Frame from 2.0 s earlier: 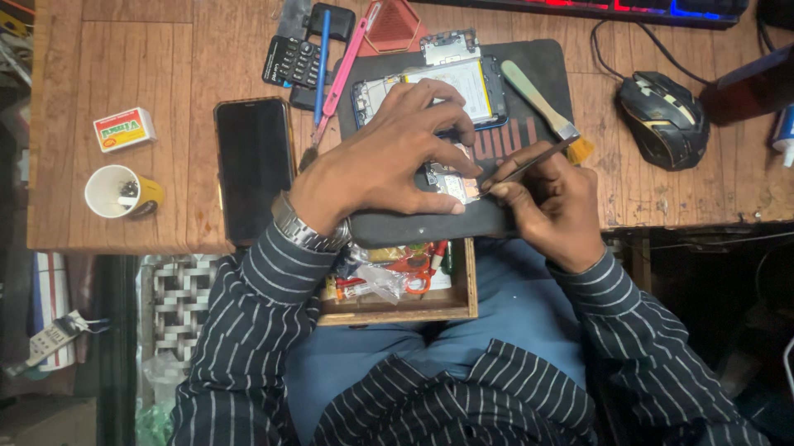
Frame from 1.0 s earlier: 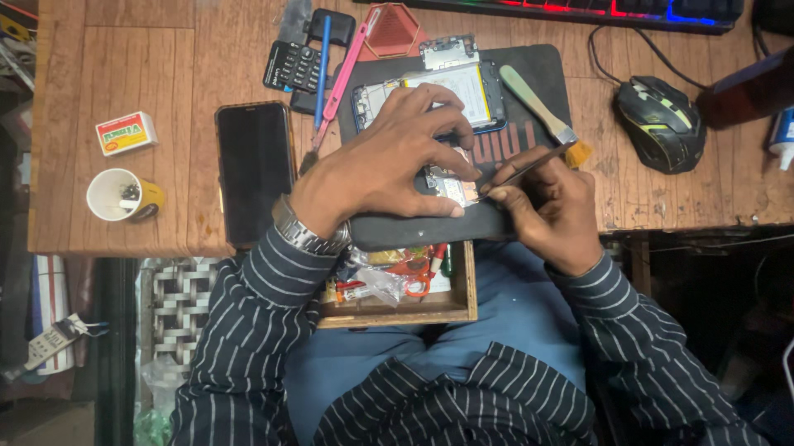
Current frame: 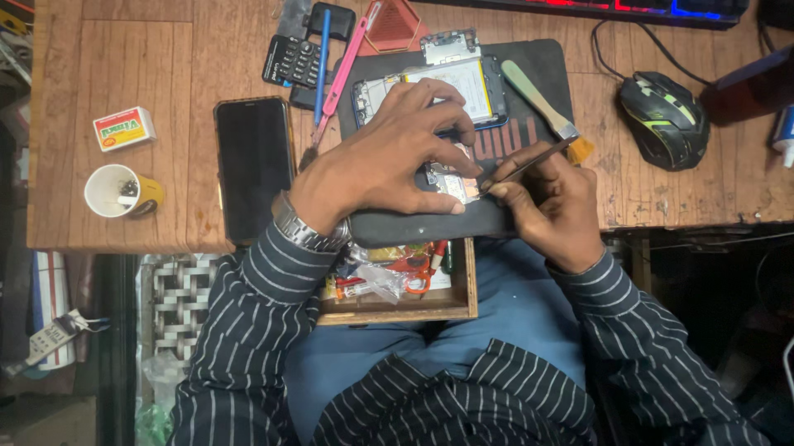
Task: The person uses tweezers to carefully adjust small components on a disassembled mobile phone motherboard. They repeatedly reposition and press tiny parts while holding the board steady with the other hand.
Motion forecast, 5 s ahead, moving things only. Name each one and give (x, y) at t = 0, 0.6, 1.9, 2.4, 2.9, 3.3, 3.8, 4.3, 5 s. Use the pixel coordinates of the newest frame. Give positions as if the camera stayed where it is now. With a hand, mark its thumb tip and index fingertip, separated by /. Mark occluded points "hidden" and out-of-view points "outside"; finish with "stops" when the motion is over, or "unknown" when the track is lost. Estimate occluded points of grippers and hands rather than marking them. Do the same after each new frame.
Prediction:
curved metal tweezers: (528, 165) (529, 168) (528, 170) (535, 167) (567, 153) (561, 153) (558, 152) (542, 135) (533, 137)
small phone motherboard: (450, 180) (452, 181) (451, 183) (451, 184) (454, 184) (439, 187) stops
left hand: (448, 213)/(469, 181) (449, 218)/(470, 184) (449, 219)/(470, 186) (449, 221)/(469, 186) (452, 222)/(472, 186) (443, 220)/(470, 144) (429, 222)/(443, 148) (439, 223)/(427, 156) (439, 218)/(429, 164)
right hand: (500, 182)/(503, 174) (501, 184)/(504, 176) (501, 186)/(504, 178) (502, 184)/(511, 172) (522, 166)/(540, 145) (517, 168)/(534, 144) (515, 166)/(530, 145) (530, 160)/(545, 124) (550, 139)/(572, 119)

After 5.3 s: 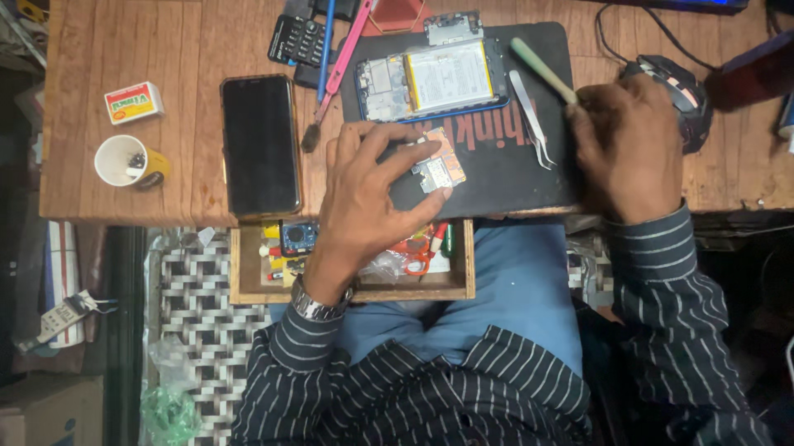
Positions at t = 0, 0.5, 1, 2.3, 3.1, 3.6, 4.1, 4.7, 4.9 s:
curved metal tweezers: (531, 118) (531, 118) (531, 118) (531, 118) (546, 120) (617, 87) (624, 101) (579, 109) (548, 121)
small phone motherboard: (438, 161) (441, 161) (437, 158) (444, 159) (446, 161) (447, 164) (455, 174) (435, 172) (441, 170)
small brush with pale green handle: (562, 89) (546, 113) (480, 177) (628, 62) (603, 69) stops
left hand: (439, 197)/(435, 148) (441, 199)/(439, 149) (439, 199)/(439, 147) (444, 198)/(439, 129) (447, 198)/(426, 91) (459, 205)/(443, 116) (440, 187)/(471, 153) (447, 201)/(431, 142) (474, 191)/(426, 133)
right hand: (580, 114)/(594, 107) (503, 158)/(505, 141) (509, 184)/(480, 161) (616, 103)/(629, 70) (551, 133)/(566, 130) (607, 105)/(638, 103) (592, 114)/(617, 59) (549, 126)/(554, 100) (527, 135)/(530, 113)

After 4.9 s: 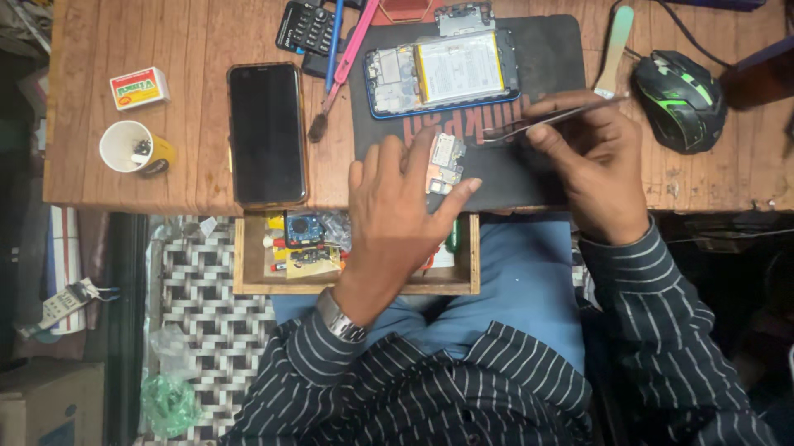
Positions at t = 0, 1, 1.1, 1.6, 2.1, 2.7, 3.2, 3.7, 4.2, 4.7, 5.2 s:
curved metal tweezers: (553, 116) (514, 113) (516, 113) (513, 114) (516, 119) stops
left hand: (476, 186)/(430, 127) (458, 202)/(442, 136) (458, 204)/(442, 137) (439, 176)/(443, 141) (446, 172)/(443, 141) (448, 178)/(455, 144) (444, 178)/(453, 146) stops
right hand: (531, 131)/(535, 109) (488, 136)/(497, 118) (488, 137)/(498, 118) (487, 138)/(497, 121) (488, 143)/(500, 129) stops

